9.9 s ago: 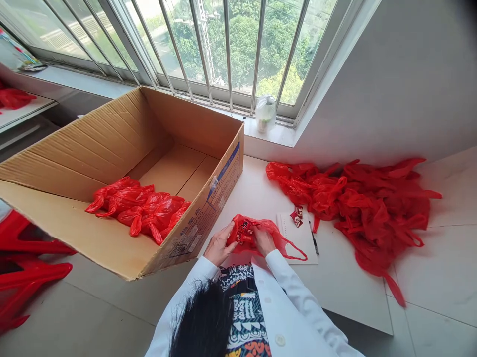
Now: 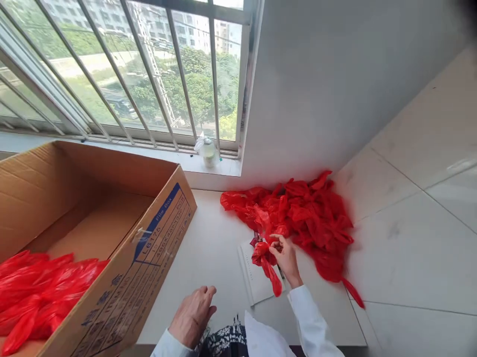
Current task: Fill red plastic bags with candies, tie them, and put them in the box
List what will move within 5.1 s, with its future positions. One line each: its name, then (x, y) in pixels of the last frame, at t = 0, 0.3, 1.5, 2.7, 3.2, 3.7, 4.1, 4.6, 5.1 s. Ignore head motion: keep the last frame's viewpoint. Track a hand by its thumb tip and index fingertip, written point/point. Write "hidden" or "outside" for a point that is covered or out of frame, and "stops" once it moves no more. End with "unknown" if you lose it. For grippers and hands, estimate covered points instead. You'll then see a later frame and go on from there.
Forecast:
red plastic bag: (265, 258) (224, 271) (221, 274) (214, 277) (220, 270) (219, 262) (216, 255) (211, 257) (206, 262)
left hand: (205, 309)/(213, 300) (198, 304)/(204, 298) (207, 280)/(210, 276) (206, 276)/(210, 274) (207, 282)/(213, 267) (204, 259)/(205, 262) (214, 262)/(213, 257) (194, 246)/(194, 252) (198, 279)/(194, 284)
right hand: (271, 247)/(269, 238) (234, 266)/(231, 256) (240, 278)/(238, 274) (230, 274)/(227, 272) (227, 272)/(227, 273) unknown

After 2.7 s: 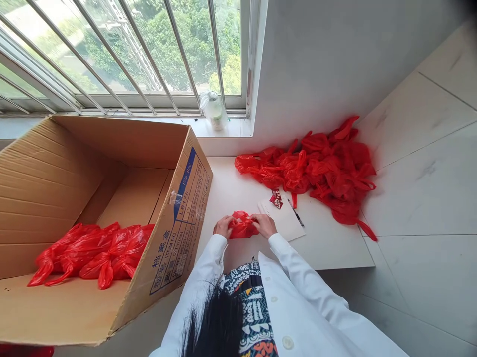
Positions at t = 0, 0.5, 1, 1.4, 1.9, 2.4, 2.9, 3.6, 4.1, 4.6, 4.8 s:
red plastic bag: (241, 225) (246, 219) (245, 213) (241, 208) (238, 209) (235, 212) (234, 214) (231, 208) (228, 210) (233, 214) (236, 218)
left hand: (235, 225)/(237, 224) (237, 229)/(239, 218) (231, 212)/(232, 214) (241, 214)/(239, 209) (221, 202)/(222, 207) (232, 225)/(230, 229) (231, 244)/(229, 247) (247, 230)/(243, 221) (241, 224)/(243, 227) (250, 241)/(258, 229) (254, 246)/(264, 240)

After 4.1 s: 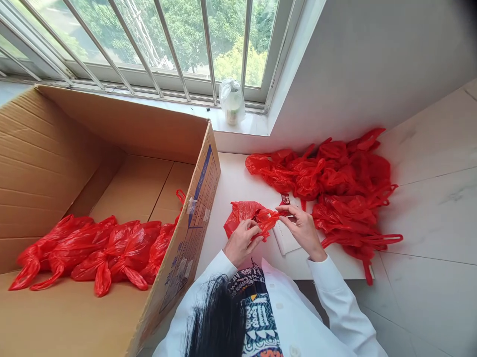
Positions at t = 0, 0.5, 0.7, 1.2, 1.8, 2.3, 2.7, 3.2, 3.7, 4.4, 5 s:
red plastic bag: (247, 219) (253, 224) (253, 227) (251, 225) (253, 219) (253, 231) (247, 246) (252, 245) (253, 241) (258, 239) (258, 240)
left hand: (262, 236)/(263, 239) (271, 255)/(278, 242) (275, 261)/(285, 255) unknown
right hand: (283, 216)/(276, 210) (277, 213)/(271, 198) (275, 231)/(272, 216) (273, 213)/(265, 203) (287, 232)/(278, 232) (286, 233)/(269, 235) unknown

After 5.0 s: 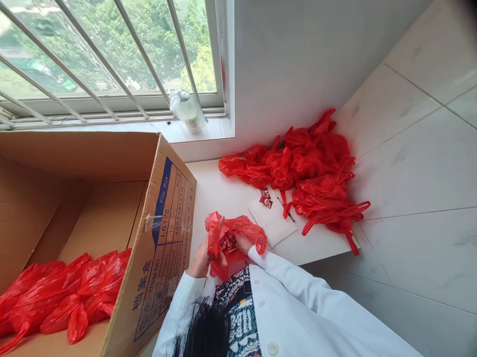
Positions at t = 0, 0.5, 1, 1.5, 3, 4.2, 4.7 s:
red plastic bag: (230, 245) (231, 243) (234, 239) (236, 241) (230, 248) (224, 261) (230, 239)
left hand: (217, 232)/(224, 224) (217, 230)/(223, 220) (214, 231)/(223, 220) (209, 238)/(224, 232) (222, 264)/(216, 258) unknown

